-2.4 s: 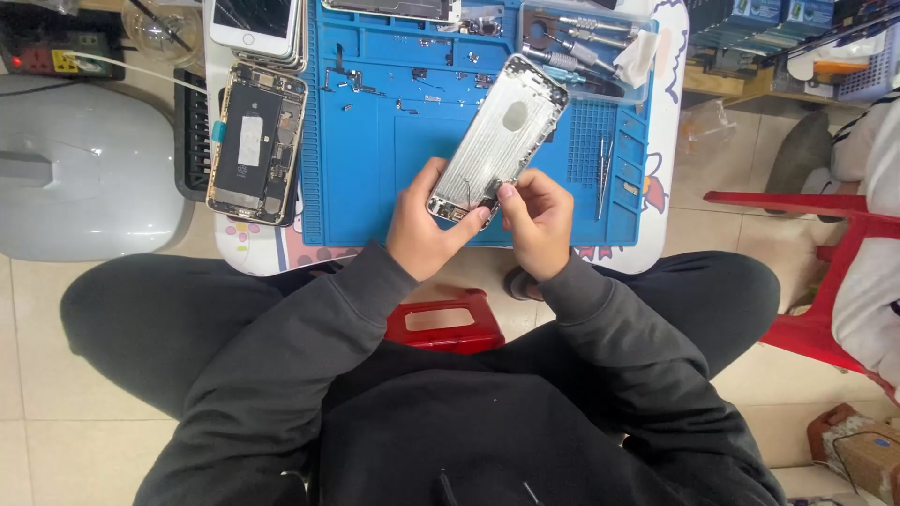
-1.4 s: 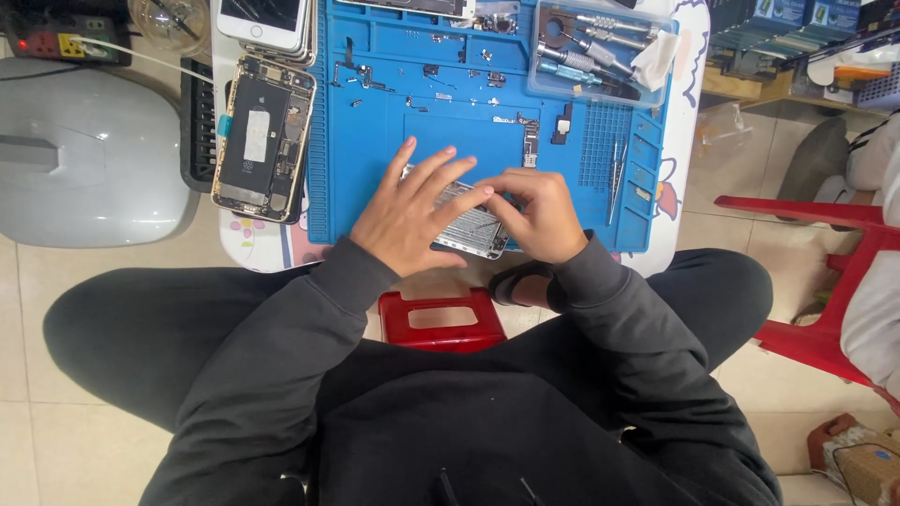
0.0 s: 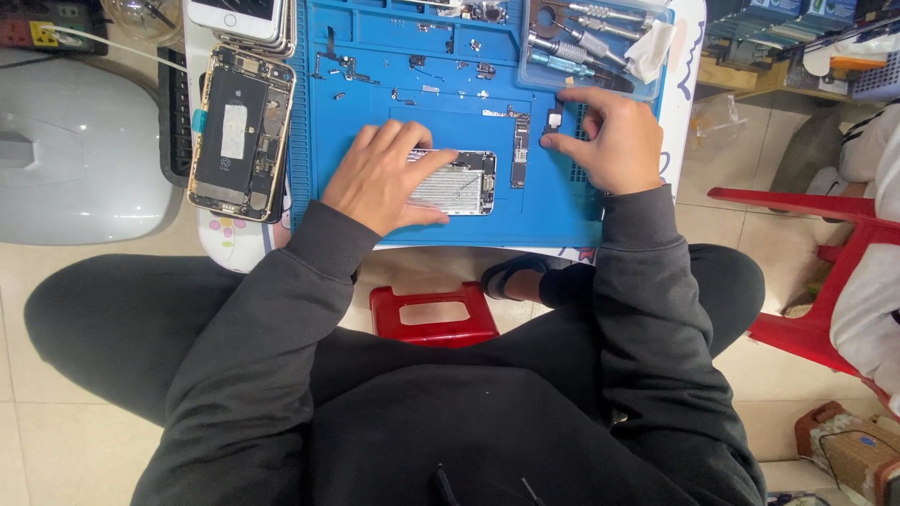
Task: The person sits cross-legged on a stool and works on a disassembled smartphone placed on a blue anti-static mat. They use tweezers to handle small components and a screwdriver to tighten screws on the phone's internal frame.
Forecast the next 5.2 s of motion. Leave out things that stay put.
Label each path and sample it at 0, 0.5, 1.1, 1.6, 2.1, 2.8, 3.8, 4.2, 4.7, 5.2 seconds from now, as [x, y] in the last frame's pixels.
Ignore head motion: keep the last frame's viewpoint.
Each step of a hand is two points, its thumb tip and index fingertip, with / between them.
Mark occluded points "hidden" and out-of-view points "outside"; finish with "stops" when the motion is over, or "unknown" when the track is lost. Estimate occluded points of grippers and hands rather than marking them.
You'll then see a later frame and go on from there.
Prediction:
small black speaker module: [553, 121] [550, 130] [551, 135] [554, 140] [563, 130] [546, 128] [461, 159] stops
left hand: [444, 220]/[450, 152] [445, 220]/[455, 149] [447, 215]/[449, 152] [450, 215]/[453, 149] [451, 213]/[451, 161] [451, 213]/[451, 160] [451, 213]/[449, 168] [450, 212]/[446, 168] [449, 214]/[446, 167] [460, 218]/[466, 168]
right hand: [544, 138]/[561, 97] [540, 146]/[564, 95] [549, 144]/[565, 120] [566, 130]/[565, 127] [581, 117]/[582, 102] [551, 137]/[573, 102] [478, 153]/[472, 155] [477, 167]/[473, 160] [480, 163]/[475, 161] [484, 161]/[487, 160]

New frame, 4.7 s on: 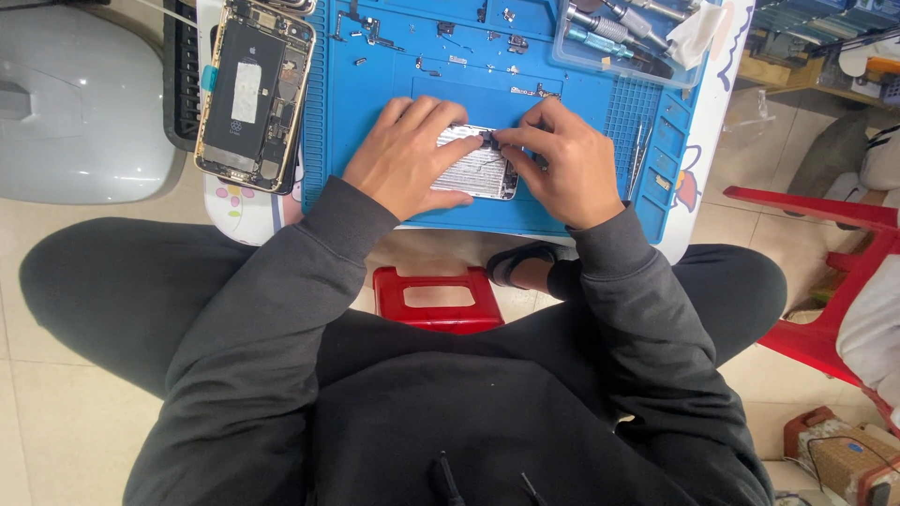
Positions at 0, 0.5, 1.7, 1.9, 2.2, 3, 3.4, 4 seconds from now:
left hand: [469, 197]/[470, 147] [480, 202]/[491, 149] [484, 198]/[492, 138] [485, 196]/[492, 140] [483, 199]/[492, 133] [483, 194]/[475, 146] [482, 194]/[480, 143] [483, 198]/[488, 151]
right hand: [507, 144]/[501, 142] [510, 143]/[514, 141] [530, 137]/[524, 137] [531, 138]/[524, 140] [534, 140]/[527, 141] [529, 142]/[529, 143] [532, 141]/[530, 142] [542, 149]/[529, 142]

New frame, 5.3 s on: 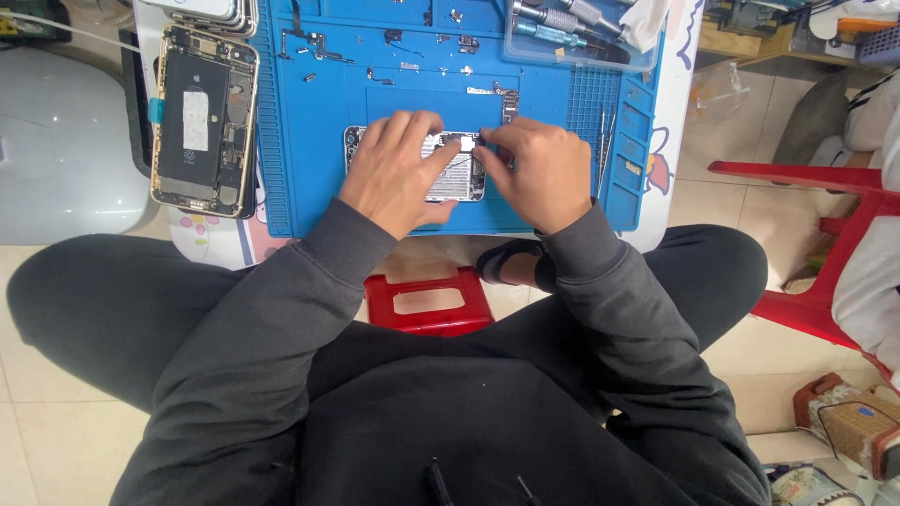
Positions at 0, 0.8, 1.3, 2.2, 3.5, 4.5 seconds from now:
left hand: [449, 199]/[452, 151] [459, 197]/[456, 146] [439, 152]/[435, 137] [486, 200]/[471, 143] [486, 196]/[470, 148] [483, 198]/[476, 151]
right hand: [482, 145]/[484, 138] [486, 137]/[489, 137] [479, 137]/[487, 138] [485, 139]/[490, 137] [603, 154]/[616, 141] [602, 133]/[603, 123]

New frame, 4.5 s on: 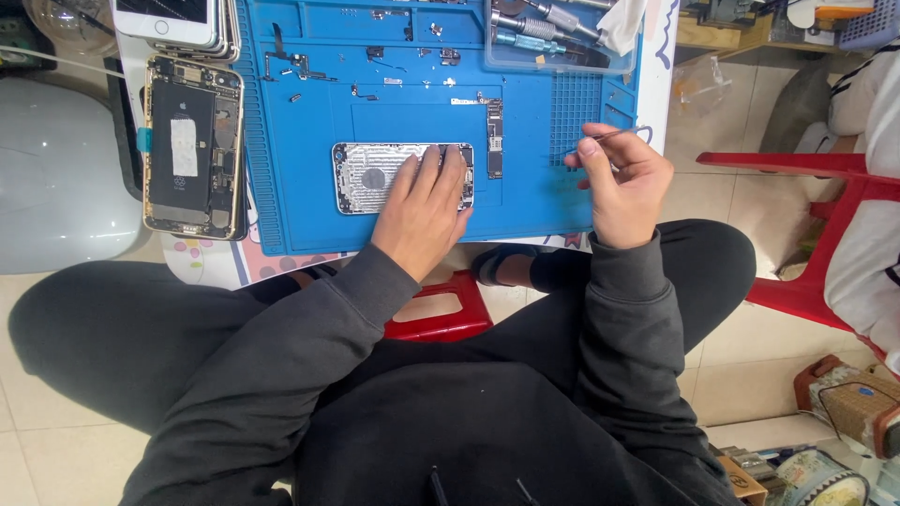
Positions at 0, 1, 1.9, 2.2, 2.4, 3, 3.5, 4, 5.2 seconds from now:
metal tweezers: [602, 157] [582, 141] [568, 157] [534, 170] [531, 170] [532, 166] [519, 210] [516, 210] [522, 199]
left hand: [472, 208]/[463, 163] [472, 207]/[463, 163] [462, 177]/[460, 166] [463, 173]/[463, 171] [465, 178]/[460, 176] [459, 178]/[452, 178] [461, 178]/[453, 178] [460, 178]/[453, 181] [460, 177]/[456, 174]
right hand: [583, 141]/[585, 130] [564, 123]/[563, 130] [538, 145]/[535, 156] [503, 168]/[502, 174] [499, 165]/[498, 171] [504, 164]/[503, 169] [490, 197]/[483, 200] [487, 195]/[480, 199] [491, 187]/[485, 192]

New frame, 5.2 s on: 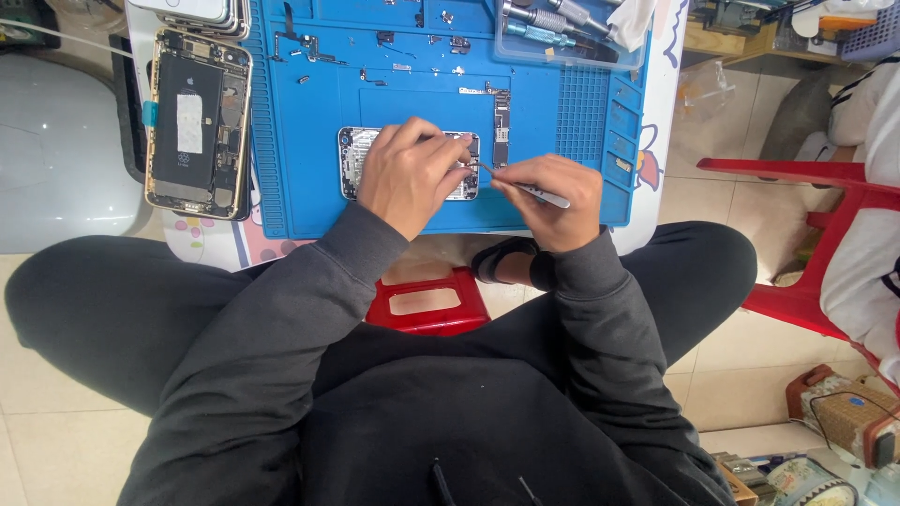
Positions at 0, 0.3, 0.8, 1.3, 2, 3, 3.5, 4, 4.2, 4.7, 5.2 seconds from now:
metal tweezers: [527, 188] [555, 157] [533, 144] [524, 140] [523, 137] [523, 147] [518, 156] stops
left hand: [465, 166]/[461, 163] [476, 174]/[472, 164] [483, 191]/[474, 162] stops
right hand: [496, 175]/[491, 180] [525, 142]/[522, 146] [505, 134]/[503, 142] [500, 133]/[498, 139] [500, 132]/[501, 136] [499, 138]/[499, 136] [494, 148]/[490, 143] stops

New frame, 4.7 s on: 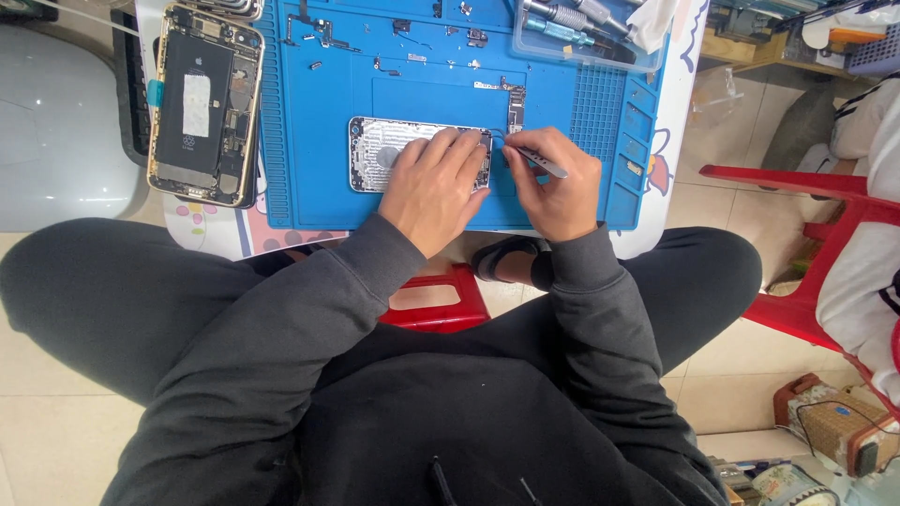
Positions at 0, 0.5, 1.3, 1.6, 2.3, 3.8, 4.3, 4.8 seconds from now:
metal tweezers: [532, 156] [532, 156] [548, 152] [591, 151] [551, 173] stops
silver precision screwdriver: [598, 11] [598, 11] [598, 11] [598, 11] [598, 11] [694, 21] [613, 120] [593, 118]
right hand: [506, 147]/[505, 141] [508, 145]/[506, 139] [518, 141]/[519, 136] [577, 136]/[572, 130] [572, 165]/[552, 156] [670, 20]/[683, 15] [618, 103]/[618, 112] [573, 107]/[581, 105]

